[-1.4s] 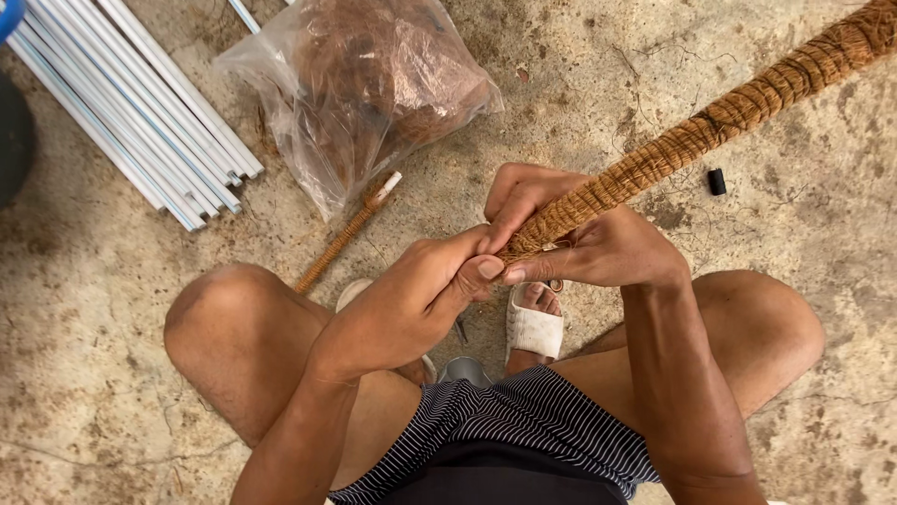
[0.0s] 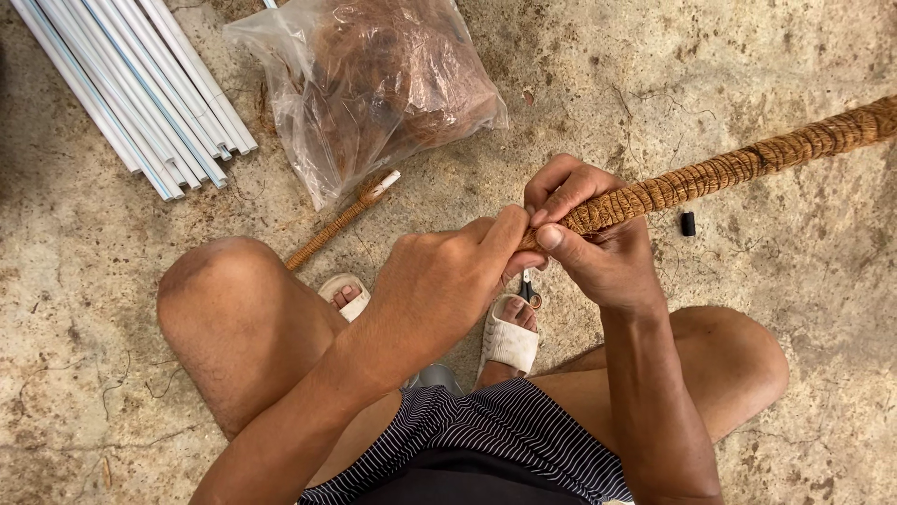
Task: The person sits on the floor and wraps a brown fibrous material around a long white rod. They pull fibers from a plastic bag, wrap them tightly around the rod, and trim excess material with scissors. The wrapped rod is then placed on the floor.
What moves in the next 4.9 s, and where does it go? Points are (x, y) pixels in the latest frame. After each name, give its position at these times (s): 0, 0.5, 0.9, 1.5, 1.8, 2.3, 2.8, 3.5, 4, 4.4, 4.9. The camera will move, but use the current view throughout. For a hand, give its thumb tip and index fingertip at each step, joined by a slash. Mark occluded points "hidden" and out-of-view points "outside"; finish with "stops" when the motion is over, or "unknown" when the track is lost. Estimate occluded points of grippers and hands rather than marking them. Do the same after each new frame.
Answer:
white rod wrapped in brown fiber: (694, 180) (696, 164) (689, 144) (698, 146) (687, 146) (621, 142) (435, 74) (448, 77) (485, 86) (483, 82) (503, 80)
small tuft of brown fiber: hidden hidden hidden hidden hidden hidden (553, 213) (512, 123) (463, 162) (461, 148) (468, 141)
left hand: (543, 262)/(515, 232) (536, 262)/(509, 230) (537, 242)/(512, 212) (528, 227)/(515, 182) (535, 239)/(502, 187) (518, 223)/(498, 215) (420, 145)/(449, 182) (441, 165)/(469, 185) (428, 179)/(468, 193) (452, 163)/(476, 199) (465, 161)/(488, 186)
right hand: (538, 231)/(544, 222) (533, 223)/(538, 220) (531, 211)/(536, 202) (540, 205)/(539, 199) (530, 200)/(536, 193) (560, 195)/(530, 175) (553, 209)/(574, 214) (512, 169)/(517, 180) (476, 208)/(492, 208) (495, 180)/(501, 187) (493, 157)/(495, 173)

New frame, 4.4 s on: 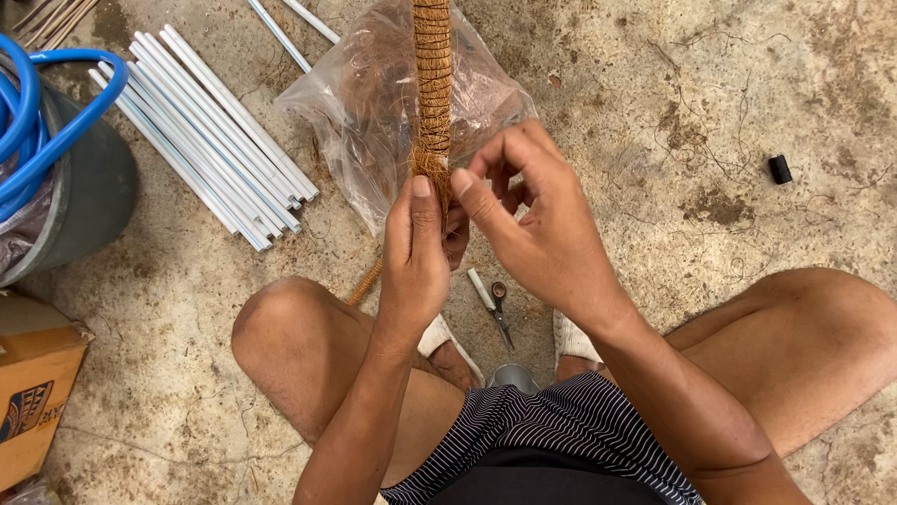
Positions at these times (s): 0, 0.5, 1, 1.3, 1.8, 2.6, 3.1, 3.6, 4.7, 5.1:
white rod wrapped in brown fiber: (433, 101) (444, 97) (145, 154) (105, 191) (43, 219) (63, 204) (72, 203) (65, 197) (56, 200) (102, 216)
clear plastic bag of brown fiber: (395, 101) (395, 101) (395, 101) (395, 101) (395, 101) (391, 103) (376, 103) (366, 109) (378, 109) (378, 109)
left hand: (418, 183)/(457, 208) (425, 180)/(465, 195) (155, 206)/(234, 220) (108, 239)/(201, 251) (53, 267)/(157, 265) (65, 252)/(166, 253) (66, 243)/(169, 248) (55, 233)/(161, 241) (54, 242)/(170, 252) (71, 242)/(174, 248)
right hand: (458, 190)/(469, 195) (448, 170)/(456, 184) (498, 102)/(492, 118) (444, 212)/(436, 216) (373, 187)/(362, 171) (388, 150)/(381, 141) (385, 165)/(407, 156) (391, 147)/(361, 134) (432, 228)/(416, 200) (538, 173)/(537, 143)

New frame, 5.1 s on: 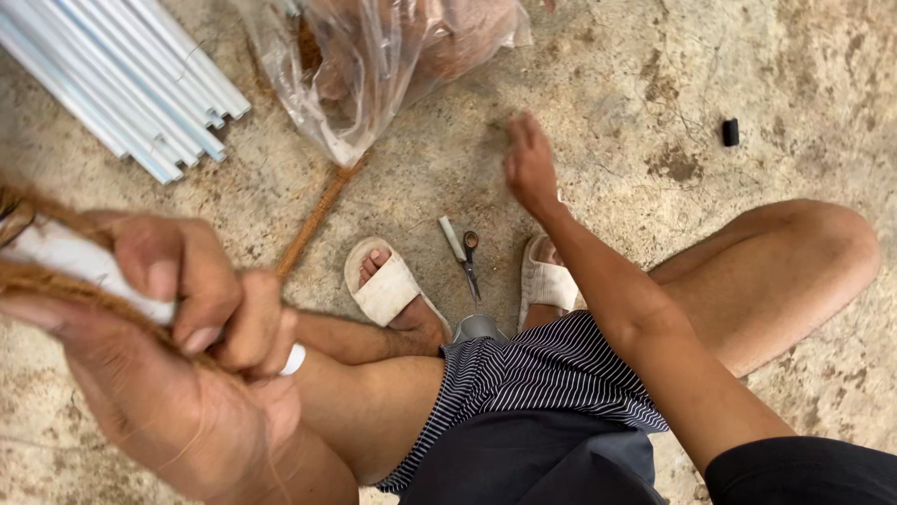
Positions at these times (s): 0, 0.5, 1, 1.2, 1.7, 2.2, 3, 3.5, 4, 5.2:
white rod wrapped in brown fiber: (56, 252) (100, 235) (111, 154) (103, 139) (74, 135) (47, 220) (149, 206) (134, 182) (129, 171) (381, 52)
clear plastic bag of brown fiber: (378, 53) (378, 53) (378, 53) (378, 53) (378, 53) (378, 53) (384, 74) (415, 52) (420, 49) (405, 47)
large clump of brown fiber: hidden hidden hidden hidden hidden hidden hidden hidden (167, 145) (486, 190)
left hand: (15, 311)/(175, 288) outside/(156, 265) (96, 205)/(234, 226) (93, 205)/(238, 243) (64, 212)/(225, 244) outside/(136, 273) (154, 263)/(264, 251) (114, 237)/(253, 240) (117, 228)/(255, 232) (381, 92)/(378, 106)
right hand: (514, 148)/(516, 115) (446, 169)/(452, 132) (494, 78)/(501, 49) (417, 156)/(401, 131) (436, 157)/(401, 140) (526, 141)/(542, 121) (334, 159)/(311, 137) (372, 136)/(376, 116) (383, 116)/(388, 111) (427, 123)/(425, 131)

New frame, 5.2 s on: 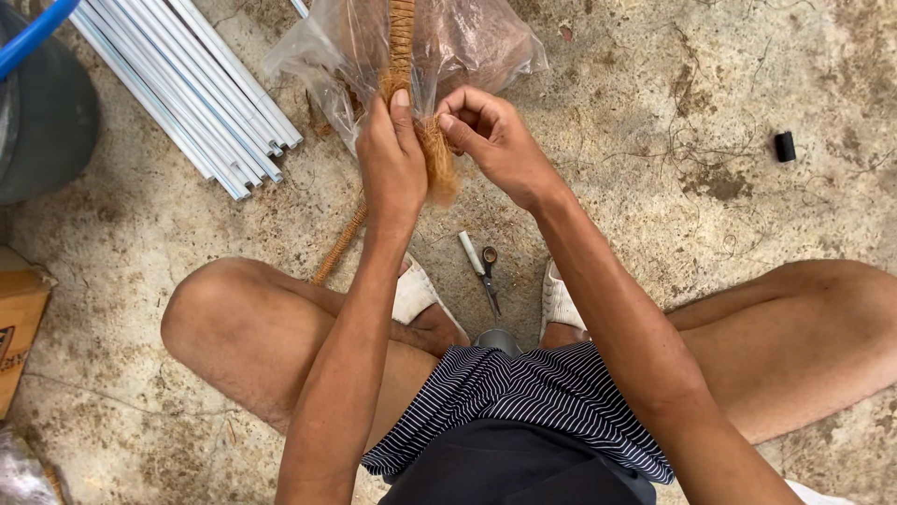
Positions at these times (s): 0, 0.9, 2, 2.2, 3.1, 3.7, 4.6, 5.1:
white rod wrapped in brown fiber: (401, 63) (431, 50) (484, 39) (476, 43) (458, 42) (439, 35) (471, 44) (437, 34)
large clump of brown fiber: (439, 161) (477, 164) (510, 157) (515, 150) (498, 137) (478, 144) (487, 159) (465, 151)
left hand: (398, 97)/(403, 110) (429, 95)/(441, 106) (475, 87)/(478, 113) (475, 79)/(478, 103) (454, 85)/(466, 117) (437, 84)/(452, 115) (462, 89)/(473, 111) (437, 78)/(450, 109)
right hand: (435, 121)/(437, 128) (471, 134)/(464, 127) (513, 160)/(525, 161) (548, 149)/(559, 140) (505, 183)/(516, 178) (727, 62)/(738, 32) (534, 153)/(527, 165) (631, 93)/(611, 111)

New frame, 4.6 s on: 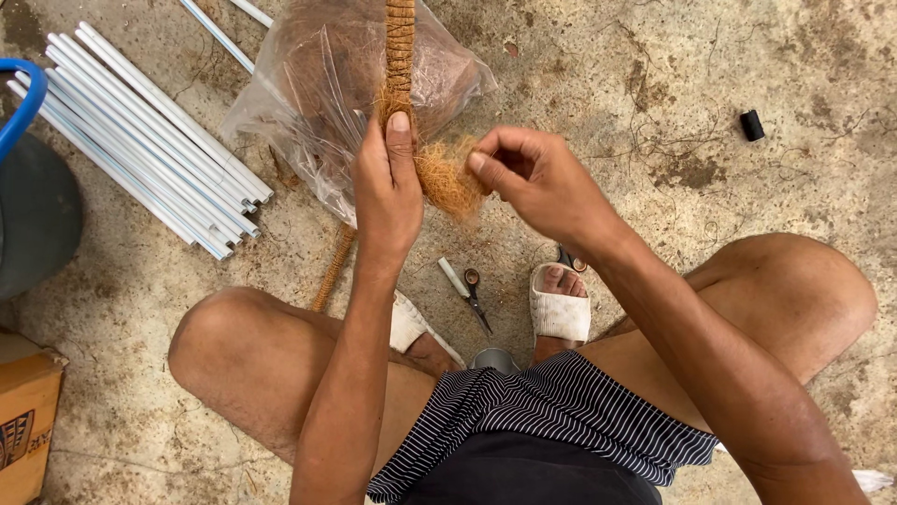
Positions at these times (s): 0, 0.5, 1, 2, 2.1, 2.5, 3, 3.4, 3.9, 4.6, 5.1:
white rod wrapped in brown fiber: (399, 77) (364, 74) (381, 87) (426, 94) (429, 94) (395, 104) (385, 120) (393, 117) (388, 110) (396, 112) (404, 112)
large clump of brown fiber: (447, 178) (425, 174) (505, 260) (505, 260) (505, 260) (505, 260) (505, 260) (470, 238) (416, 169) (401, 178) (409, 179)
small tuft of brown fiber: hidden (533, 124) (511, 108) (467, 155) (470, 156) (470, 161) stops
left hand: (397, 120)/(418, 137) (370, 115)/(394, 139) (372, 120)/(413, 142) (408, 141)/(452, 165) (410, 142)/(456, 164) (370, 104)/(418, 134) (371, 112)/(415, 138) (390, 134)/(420, 154) (389, 144)/(413, 158) (397, 145)/(424, 166) (397, 153)/(421, 141)
right hand: (477, 167)/(474, 179) (558, 95)/(542, 116) (524, 132)/(508, 123) (480, 149)/(472, 139) (478, 147)/(475, 139) (511, 116)/(504, 118) (511, 248)/(492, 222) (495, 235)/(492, 229) (473, 180)/(466, 157) (457, 184)/(451, 179) (464, 164)/(457, 159)

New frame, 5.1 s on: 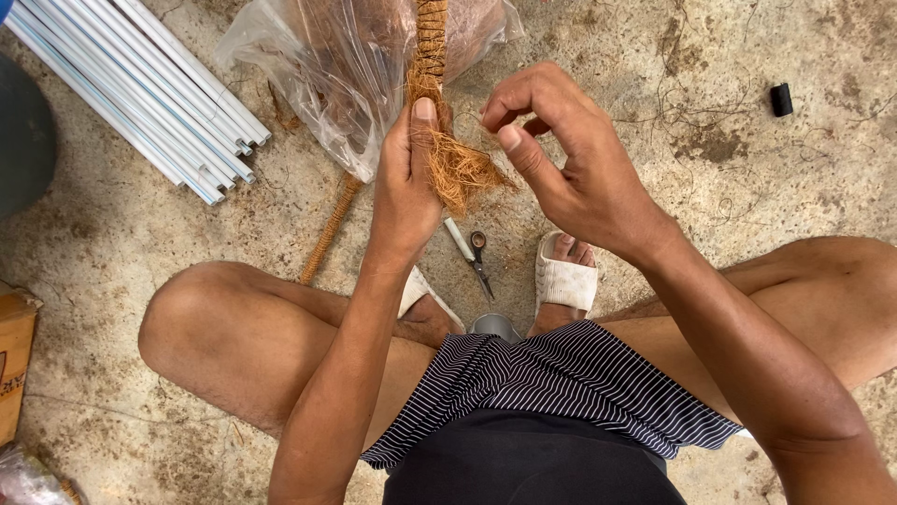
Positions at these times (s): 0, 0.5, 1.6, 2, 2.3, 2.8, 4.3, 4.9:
white rod wrapped in brown fiber: (429, 67) (438, 68) (389, 71) (401, 65) (397, 64) (403, 68) (452, 68) (450, 68)
large clump of brown fiber: (460, 168) (466, 168) (453, 166) (471, 151) (498, 134) (767, 43) (520, 139) (527, 142)
left hand: (419, 117)/(443, 103) (427, 121)/(447, 112) (392, 95)/(438, 114) (405, 103)/(426, 137) (400, 103)/(422, 138) (404, 99)/(439, 124) (428, 123)/(473, 142) (428, 116)/(471, 148)
right hand: (500, 139)/(490, 131) (499, 141)/(504, 143) (475, 178)/(471, 174) (508, 127)/(507, 134) (567, 68)/(561, 85) outside (475, 117)/(480, 130) (474, 115)/(487, 111)

